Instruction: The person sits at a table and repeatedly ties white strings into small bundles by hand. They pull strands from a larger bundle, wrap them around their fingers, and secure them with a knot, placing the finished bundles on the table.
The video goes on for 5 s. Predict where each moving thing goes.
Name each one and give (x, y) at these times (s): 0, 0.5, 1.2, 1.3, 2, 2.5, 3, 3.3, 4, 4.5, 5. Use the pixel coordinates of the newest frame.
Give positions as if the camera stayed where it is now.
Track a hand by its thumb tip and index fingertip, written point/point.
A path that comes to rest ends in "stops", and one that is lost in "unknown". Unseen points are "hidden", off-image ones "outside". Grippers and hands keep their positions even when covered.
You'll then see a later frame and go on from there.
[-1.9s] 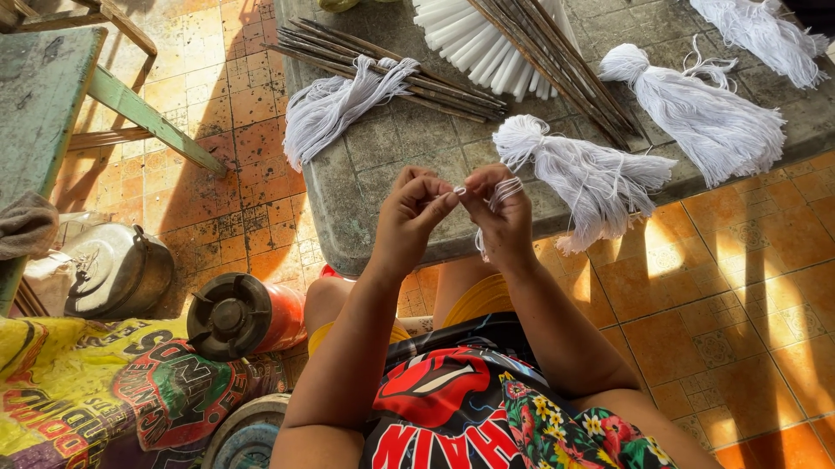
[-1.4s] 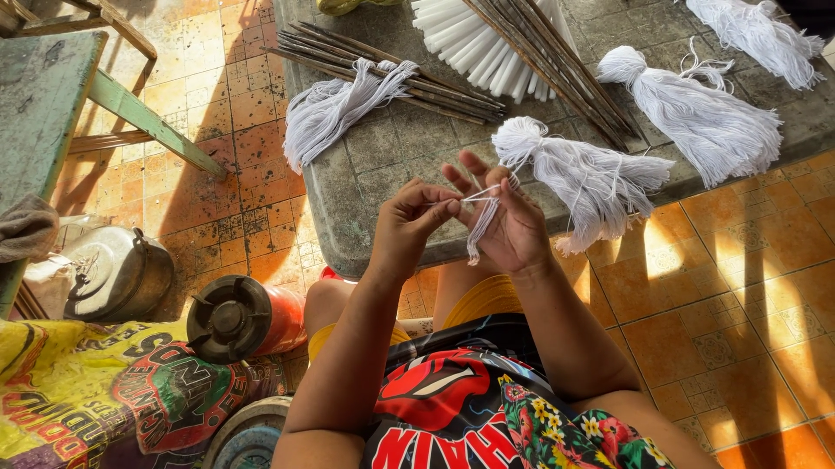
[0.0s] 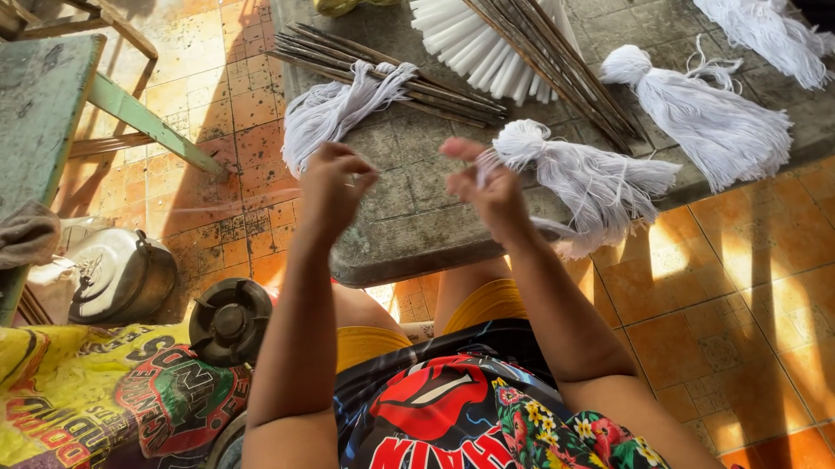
small bunch of knotted white strings: (487, 164) (474, 186) (490, 189) (491, 188) (489, 191) (526, 180) (497, 199) (457, 256) (500, 192) (502, 195) (467, 230)
single white string: (365, 176) (433, 184) (417, 168) (421, 169) (407, 168) (412, 161) (446, 195) (436, 209) (456, 194) (458, 190) (447, 192)
left hand: (376, 177)/(373, 175) (432, 204)/(428, 217) (372, 193)/(366, 192) (373, 192)/(369, 193) (337, 178)/(332, 180) (328, 177)/(321, 177) (453, 201)/(451, 194) (443, 214)/(458, 210) (451, 198)/(451, 196) (451, 194)/(451, 195) (457, 193)/(460, 186)
right hand: (447, 175)/(450, 145) (463, 156)/(457, 163) (509, 142)/(500, 144) (515, 143)/(504, 144) (506, 145)/(498, 147) (521, 147)/(525, 148) (452, 193)/(455, 190) (449, 204)/(454, 216) (463, 188)/(461, 188) (469, 185)/(467, 193) (442, 271)/(430, 258)

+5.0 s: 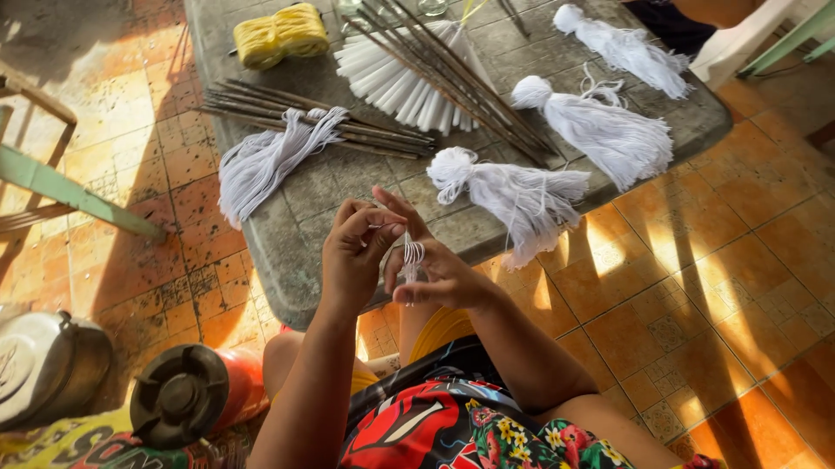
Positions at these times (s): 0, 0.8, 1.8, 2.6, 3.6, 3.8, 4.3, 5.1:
small bunch of knotted white strings: (412, 258) (522, 175) (422, 210) (447, 205) (442, 214) (445, 214) (460, 215) (443, 216)
single white string: hidden hidden (373, 214) (360, 201) (356, 207) (361, 207) (361, 199) (393, 229)
left hand: (400, 225)/(401, 218) (435, 186)/(437, 186) (378, 217)/(376, 216) (279, 219)/(281, 219) (287, 214)/(283, 218) (303, 220)/(298, 222) (281, 220)/(277, 228) (392, 230)/(391, 228)
right hand: (394, 300)/(382, 289) (493, 160)/(501, 142) (385, 229)/(379, 204) (455, 167)/(447, 178) (451, 173)/(443, 181) (450, 174)/(443, 182) (467, 171)/(470, 173) (412, 212)/(404, 215)

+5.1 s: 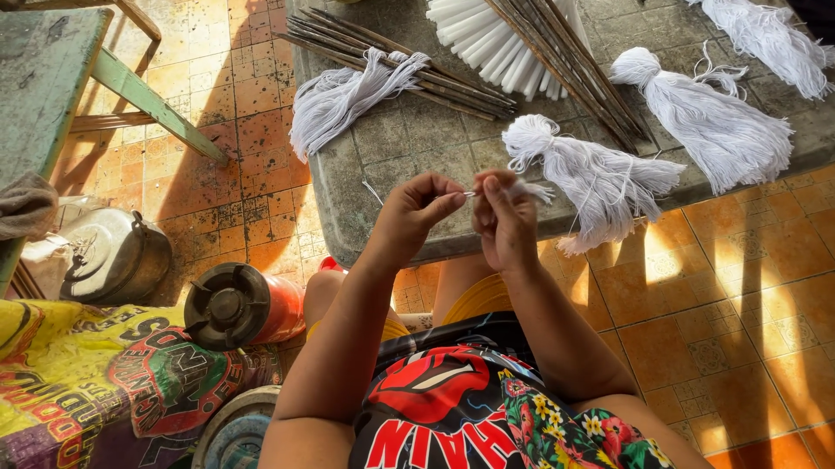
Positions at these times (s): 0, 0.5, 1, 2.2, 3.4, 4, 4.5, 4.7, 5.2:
small bunch of knotted white strings: (524, 190) (500, 205) (504, 212) (570, 217) (578, 174) stops
large white string bundle: (588, 175) (588, 175) (588, 175) (588, 175) (627, 186) (614, 193) (613, 193) (616, 192) (622, 193)
left hand: (468, 195)/(467, 194) (454, 192)/(452, 189) (466, 202)/(463, 200) (507, 183)/(498, 182) (503, 180)/(502, 179) (488, 188)/(485, 187) (477, 189)/(477, 185) (510, 180)/(505, 181) (501, 158)/(504, 165)
right hand: (492, 180)/(481, 182) (471, 202)/(470, 200) (478, 201)/(474, 197) (594, 169)/(610, 143) (549, 169)/(557, 150) (542, 172)/(554, 151) (549, 171)/(556, 151) stops

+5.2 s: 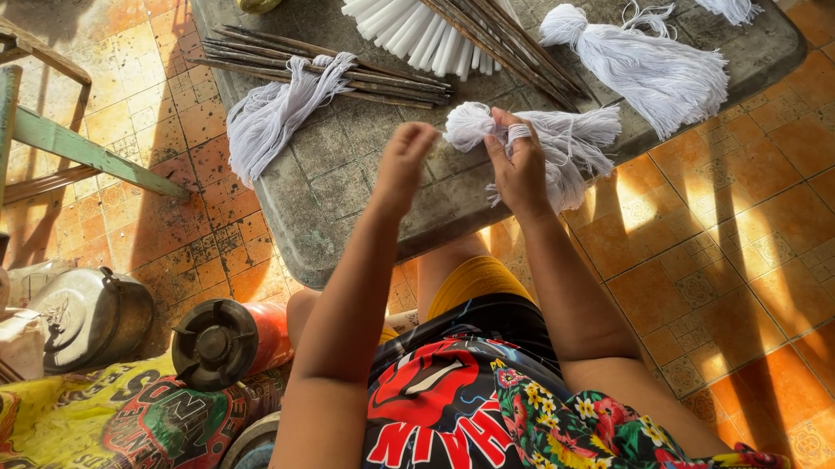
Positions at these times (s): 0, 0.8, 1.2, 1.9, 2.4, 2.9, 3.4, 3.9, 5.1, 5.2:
small bunch of knotted white strings: (515, 135) (446, 143) (434, 149) (451, 169) (455, 173) (449, 177) (477, 173) (443, 187) (449, 194) (449, 197)
large white string bundle: (548, 142) (515, 144) stops
single white string: hidden (367, 143) (388, 184) (370, 168) (382, 167) (366, 176) (364, 164) (325, 202) (407, 202) (413, 205)
left hand: (433, 132)/(439, 138) (360, 132)/(367, 140) (375, 154)/(388, 161) (297, 184)/(296, 183) (327, 192)/(328, 199) (299, 188)/(297, 190) (283, 194)/(276, 194) (418, 187)/(417, 166) (402, 208)/(400, 209) (405, 210)/(400, 210)
right hand: (488, 136)/(493, 114) (411, 156)/(404, 147) (399, 156)/(401, 162) (463, 123)/(456, 133) (479, 125)/(469, 132) (461, 131)/(453, 136) (483, 130)/(486, 133) (404, 184)/(400, 181) (413, 196)/(413, 195) (412, 198)/(410, 199)

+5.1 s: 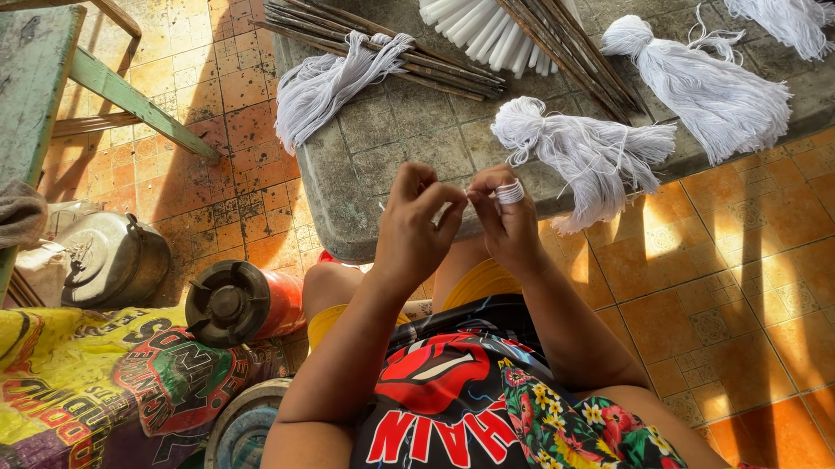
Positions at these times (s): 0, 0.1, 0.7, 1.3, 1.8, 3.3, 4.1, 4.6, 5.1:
small bunch of knotted white strings: (509, 194) (507, 197) (499, 202) (576, 209) (618, 172) (584, 157) (478, 183) (475, 181) (500, 195)
large white string bundle: (582, 154) (582, 154) (582, 154) (582, 154) (582, 154) (612, 160) (586, 158) stops
single white string: (466, 195) (471, 199) (478, 194) (552, 189) hidden hidden hidden hidden hidden
single white string: hidden hidden hidden hidden hidden (415, 132) (424, 201) (433, 201) (423, 153)
left hand: (460, 201)/(460, 201) (464, 203)/(459, 203) (465, 198)/(460, 192) (486, 205)/(490, 195) (503, 143)/(500, 139) (329, 118)/(329, 124) (434, 181)/(429, 182) (434, 190)/(433, 189) (358, 159)/(365, 180)
right hand: (472, 191)/(471, 190) (470, 193)/(467, 193) (504, 180)/(495, 194) (621, 175)/(639, 141) (587, 159)/(600, 132) (556, 155)/(562, 131) (441, 196)/(442, 188) (439, 190)/(442, 187) (517, 140)/(515, 147)

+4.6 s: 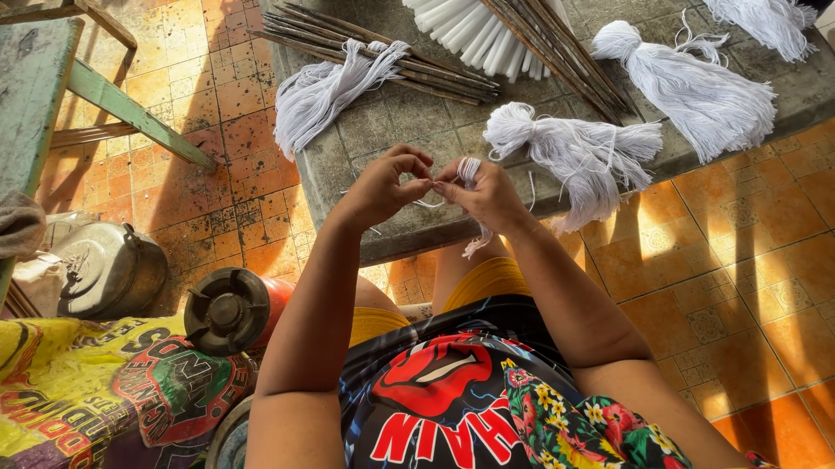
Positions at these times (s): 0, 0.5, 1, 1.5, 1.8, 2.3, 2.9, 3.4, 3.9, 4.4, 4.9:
small bunch of knotted white strings: (470, 177) (494, 191) (495, 187) (494, 185) (486, 194) (519, 191) (472, 179) (453, 208) (460, 195) (474, 186) (461, 207)
single white string: (429, 198) (419, 152) (426, 157) (410, 155) (398, 160) (414, 156) (368, 186) (436, 189) (424, 178) (432, 188) (442, 190)
left hand: (430, 187)/(429, 185) (354, 159)/(361, 180) (375, 153)/(374, 150) (342, 149)/(339, 150) (335, 165)/(334, 165) (328, 170)/(327, 175) (448, 182)/(446, 157) (431, 189)/(430, 187) (416, 180)/(414, 179) (427, 193)/(426, 195) (428, 195)/(427, 191)
right hand: (434, 187)/(437, 183) (509, 137)/(508, 144) (520, 135)/(513, 139) (506, 139)/(502, 145) (480, 151)/(482, 156) (529, 144)/(522, 150) (432, 181)/(430, 177) (461, 166)/(433, 191) (433, 191)/(431, 190) (436, 187)/(440, 183) (469, 176)/(457, 187)

